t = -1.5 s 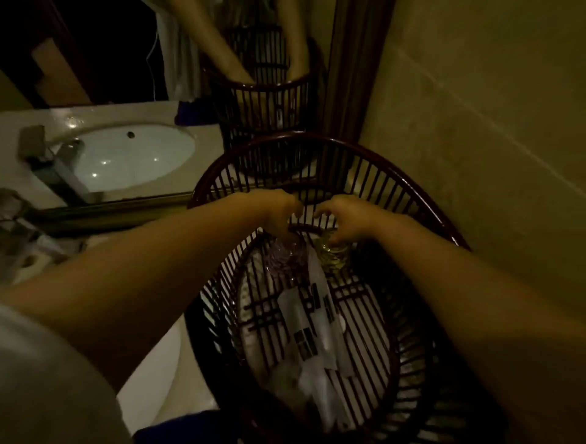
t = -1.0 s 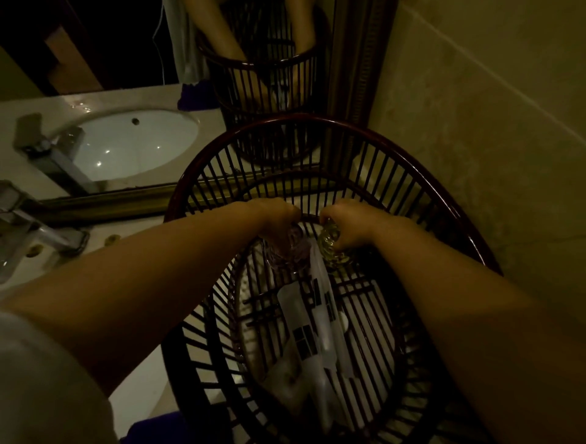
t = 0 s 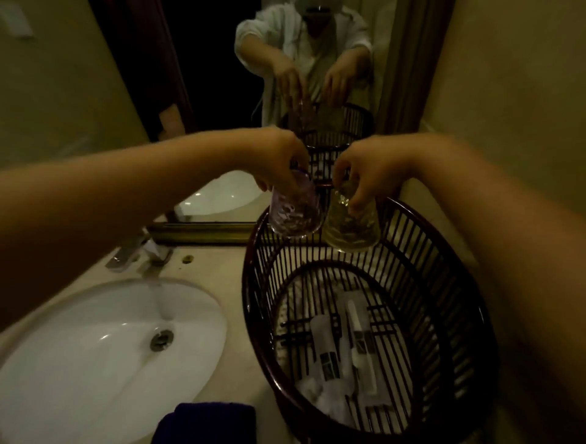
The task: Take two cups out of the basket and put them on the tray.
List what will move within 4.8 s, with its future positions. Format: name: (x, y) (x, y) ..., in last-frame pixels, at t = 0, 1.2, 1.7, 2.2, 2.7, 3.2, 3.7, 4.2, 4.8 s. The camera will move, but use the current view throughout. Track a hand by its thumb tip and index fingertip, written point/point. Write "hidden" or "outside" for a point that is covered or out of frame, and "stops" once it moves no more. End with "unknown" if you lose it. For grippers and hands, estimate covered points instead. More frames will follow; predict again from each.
purple translucent cup: (295, 207) outside outside outside outside outside outside outside outside
yellow translucent cup: (352, 220) outside outside outside outside outside outside outside (3, 252)
left hand: (295, 193)/(303, 165) outside outside outside outside outside outside outside outside
right hand: (346, 211)/(332, 187) outside outside outside outside outside outside outside outside/(6, 236)

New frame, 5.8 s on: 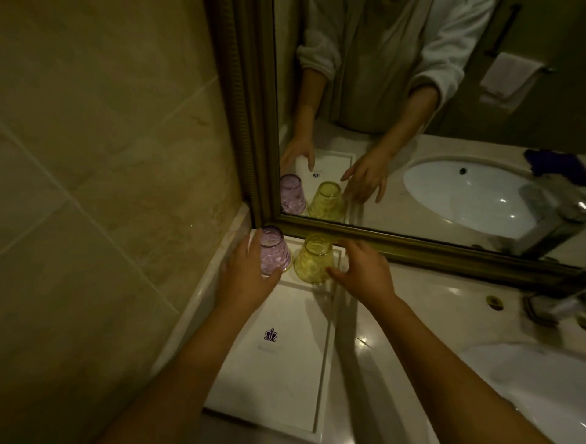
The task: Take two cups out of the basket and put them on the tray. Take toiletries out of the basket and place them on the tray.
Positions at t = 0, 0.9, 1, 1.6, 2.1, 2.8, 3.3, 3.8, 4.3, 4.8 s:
left hand: (282, 268)/(264, 233) outside/(467, 411) outside unknown
right hand: (326, 267)/(339, 239) outside outside unknown

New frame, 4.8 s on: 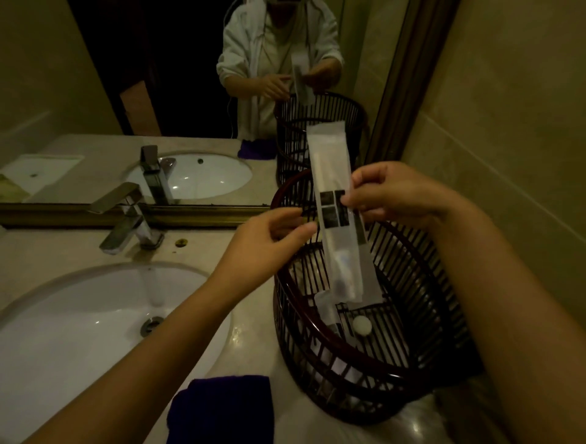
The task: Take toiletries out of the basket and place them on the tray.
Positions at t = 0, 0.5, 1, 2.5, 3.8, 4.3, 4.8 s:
long toothbrush packet: (333, 211) (292, 222) (194, 196) (226, 250) (216, 240) (183, 234) (190, 236)
long comb packet: (361, 233) (329, 240) (230, 212) (247, 271) (245, 257) hidden hidden
long toothbrush packet: (333, 328) (333, 328) (333, 328) (358, 360) (284, 151) (227, 237) (217, 246)
small shower cap packet: hidden hidden hidden hidden (276, 163) (219, 264) (209, 264)
left hand: (316, 224)/(314, 204) (294, 226)/(305, 224) (197, 212)/(203, 210) (222, 267)/(226, 268) (220, 255)/(224, 256) (193, 246)/(206, 246) (216, 248)/(217, 248)
right hand: (342, 201)/(342, 194) (311, 204)/(310, 194) (326, 226)/(321, 222) (332, 347)/(336, 328) (308, 147)/(290, 137) (229, 226)/(223, 221) (213, 234)/(223, 225)

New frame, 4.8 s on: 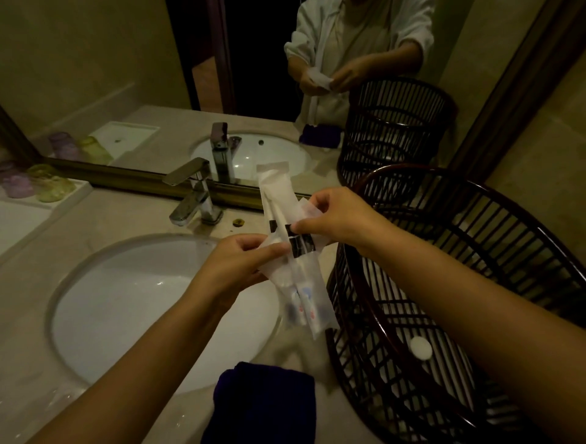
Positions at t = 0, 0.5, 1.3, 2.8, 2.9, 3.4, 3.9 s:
long toothbrush packet: (279, 231) (287, 252) (272, 275) (17, 400) outside outside outside
long toothbrush packet: (300, 244) (295, 251) (278, 271) outside outside outside outside
small shower cap packet: (279, 256) (278, 272) (265, 298) (5, 440) outside outside outside
small round white soap: (420, 348) (420, 348) hidden (12, 392) outside outside outside
left hand: (290, 242)/(288, 241) (288, 251)/(287, 249) (274, 280)/(280, 280) outside/(20, 402) outside outside outside
right hand: (286, 226)/(297, 217) (385, 222)/(387, 220) (407, 354)/(406, 323) (24, 380)/(26, 376) outside outside outside

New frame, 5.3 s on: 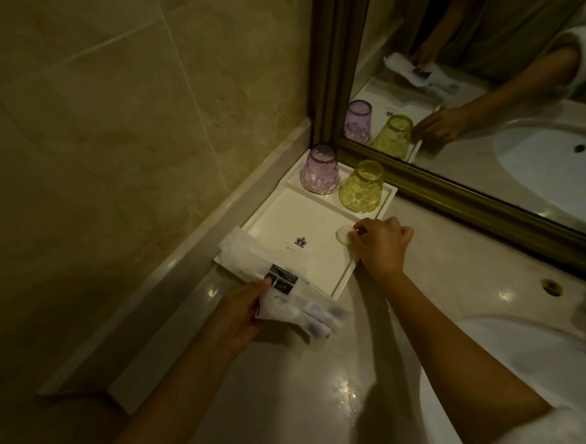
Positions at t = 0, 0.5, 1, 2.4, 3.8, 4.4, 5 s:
long toothbrush packet: (277, 283) (272, 285) (239, 297) (220, 316) (222, 308) (224, 302) (263, 301)
long toothbrush packet: (283, 279) (280, 279) (267, 285) (265, 226) stops
small shower cap packet: (279, 306) (273, 306) (256, 316) (235, 323) (239, 313) (242, 308) (279, 315)
left hand: (269, 282)/(279, 276) (265, 283)/(274, 282) (245, 300)/(250, 301) (225, 323)/(231, 312) (228, 316)/(235, 306) (229, 307)/(238, 298) (264, 297)/(274, 296)
right hand: (354, 231)/(357, 228) (287, 286)/(288, 275) (275, 289)/(274, 289) (253, 238)/(270, 215) (285, 238)/(293, 237) (274, 243)/(281, 232) (292, 301)/(288, 298)

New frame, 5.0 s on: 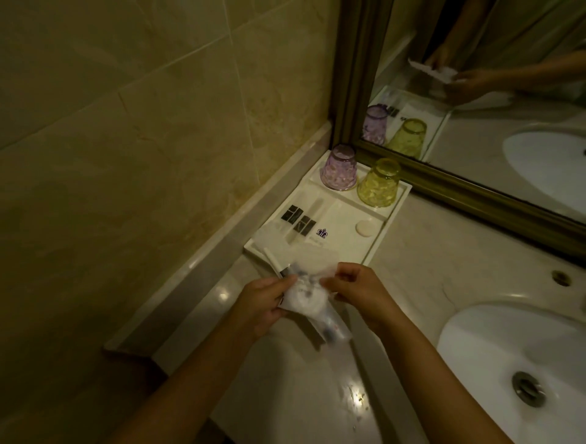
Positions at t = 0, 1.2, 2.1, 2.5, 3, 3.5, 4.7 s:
long toothbrush packet: (293, 279) (296, 268) (296, 252) (307, 236) (324, 229) stops
small shower cap packet: (308, 292) (321, 280) (330, 266) (336, 274) (334, 275) (334, 275) hidden
left hand: (294, 276)/(302, 277) (297, 262)/(299, 262) (295, 245)/(293, 248) (309, 230)/(304, 230) (328, 225)/(321, 224) (304, 278)/(310, 244) (354, 305)/(354, 278)
right hand: (320, 280)/(315, 277) (323, 275)/(324, 263) (331, 277)/(336, 250) (330, 286)/(335, 263) (333, 287)/(337, 264) (325, 237)/(327, 213) (382, 291)/(389, 266)

